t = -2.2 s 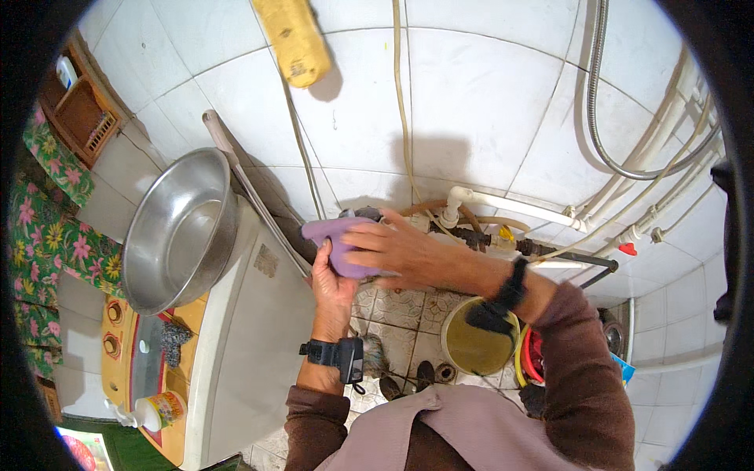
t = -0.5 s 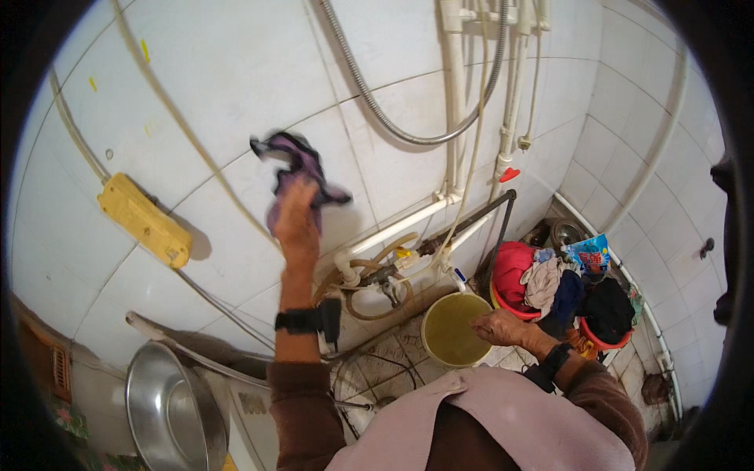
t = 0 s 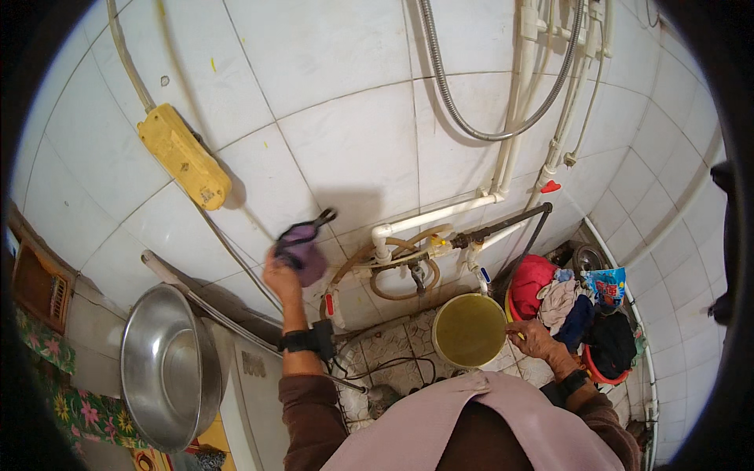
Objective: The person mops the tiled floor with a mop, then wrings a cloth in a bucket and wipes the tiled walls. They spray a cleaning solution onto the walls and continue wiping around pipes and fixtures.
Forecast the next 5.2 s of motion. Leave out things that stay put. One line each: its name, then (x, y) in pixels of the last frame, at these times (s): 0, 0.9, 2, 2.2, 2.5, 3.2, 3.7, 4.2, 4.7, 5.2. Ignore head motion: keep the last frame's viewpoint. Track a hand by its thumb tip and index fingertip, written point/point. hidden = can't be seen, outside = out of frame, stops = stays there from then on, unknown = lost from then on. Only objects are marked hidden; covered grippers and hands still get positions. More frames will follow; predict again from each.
purple and dark grey cleaning cloth: (303, 252) (367, 240) (414, 202) (451, 193) (476, 186) (460, 215) (543, 122) (535, 72) (527, 140) (533, 55)
left hand: (277, 255)/(276, 243) (360, 251)/(368, 244) (416, 198)/(424, 191) (455, 186)/(461, 177) (474, 178)/(481, 170) (453, 215)/(442, 186) (410, 227)/(404, 211) (405, 234)/(399, 223) stops
right hand: (512, 335)/(507, 329) (497, 343)/(495, 337) (506, 337)/(500, 329) (515, 339)/(512, 333) (535, 338)/(531, 333) (497, 266)/(498, 237) (539, 139)/(536, 131) (520, 91)/(527, 63) (515, 154)/(529, 129) (515, 64)/(528, 46)

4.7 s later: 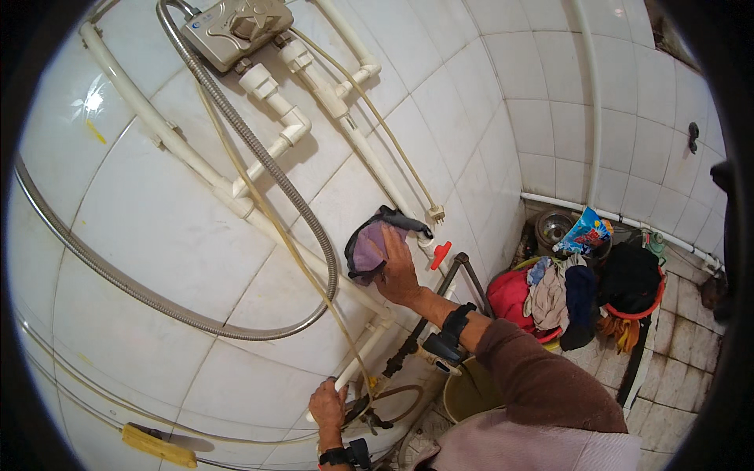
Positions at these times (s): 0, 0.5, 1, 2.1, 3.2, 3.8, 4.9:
purple and dark grey cleaning cloth: (376, 244) (304, 171) (405, 278) (418, 288) (581, 297) (456, 121) (426, 210)
left hand: (346, 389)/(334, 382) (344, 392)/(334, 384) (341, 394)/(331, 383) (341, 389)/(331, 381) (346, 374)/(334, 361) (342, 223)/(319, 204) (342, 226)/(319, 209)
right hand: (377, 266)/(368, 235) (296, 200)/(291, 170) (403, 293)/(396, 269) (426, 287)/(423, 277) (587, 289)/(582, 287) (454, 125)/(450, 123) (419, 233)/(403, 219)

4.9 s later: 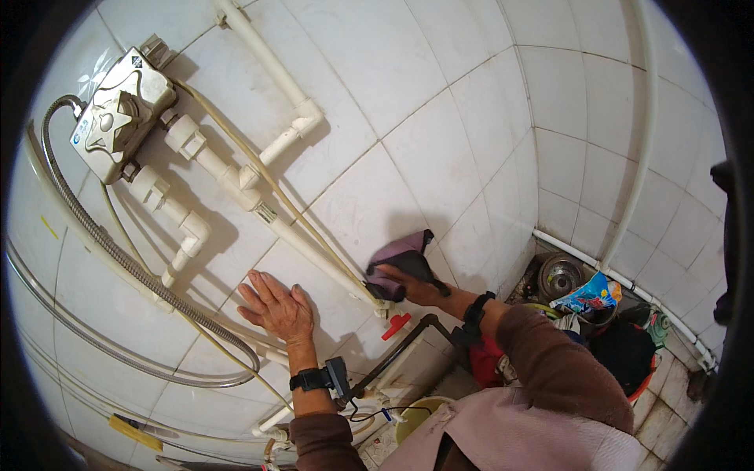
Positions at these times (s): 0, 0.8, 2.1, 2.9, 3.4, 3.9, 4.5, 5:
purple and dark grey cleaning cloth: (399, 264) (363, 54) (309, 77) outside (391, 73) (415, 171) (470, 225) (482, 211)
right hand: (387, 288)/(370, 271) (349, 74)/(348, 36) (289, 117)/(295, 112) outside (374, 105)/(387, 56) (399, 189)/(406, 158) (448, 232)/(451, 231) (462, 215)/(464, 212)

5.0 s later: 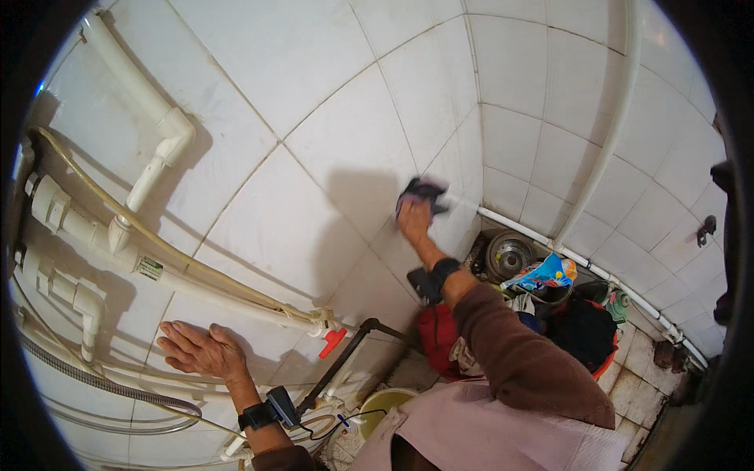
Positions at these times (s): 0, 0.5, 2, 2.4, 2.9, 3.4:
purple and dark grey cleaning cloth: (421, 198) (426, 159) (427, 166) (487, 278) (533, 318) (542, 325)
left hand: (209, 327)/(174, 321) (210, 325)/(175, 320) (176, 327)/(150, 330) (187, 320)/(158, 317) (290, 337)/(267, 317) (292, 162)/(286, 127)
right hand: (398, 203)/(401, 200) (405, 149)/(408, 152) (412, 163)/(409, 156) (493, 267)/(488, 264) (545, 302)/(541, 305) (543, 319)/(541, 316)

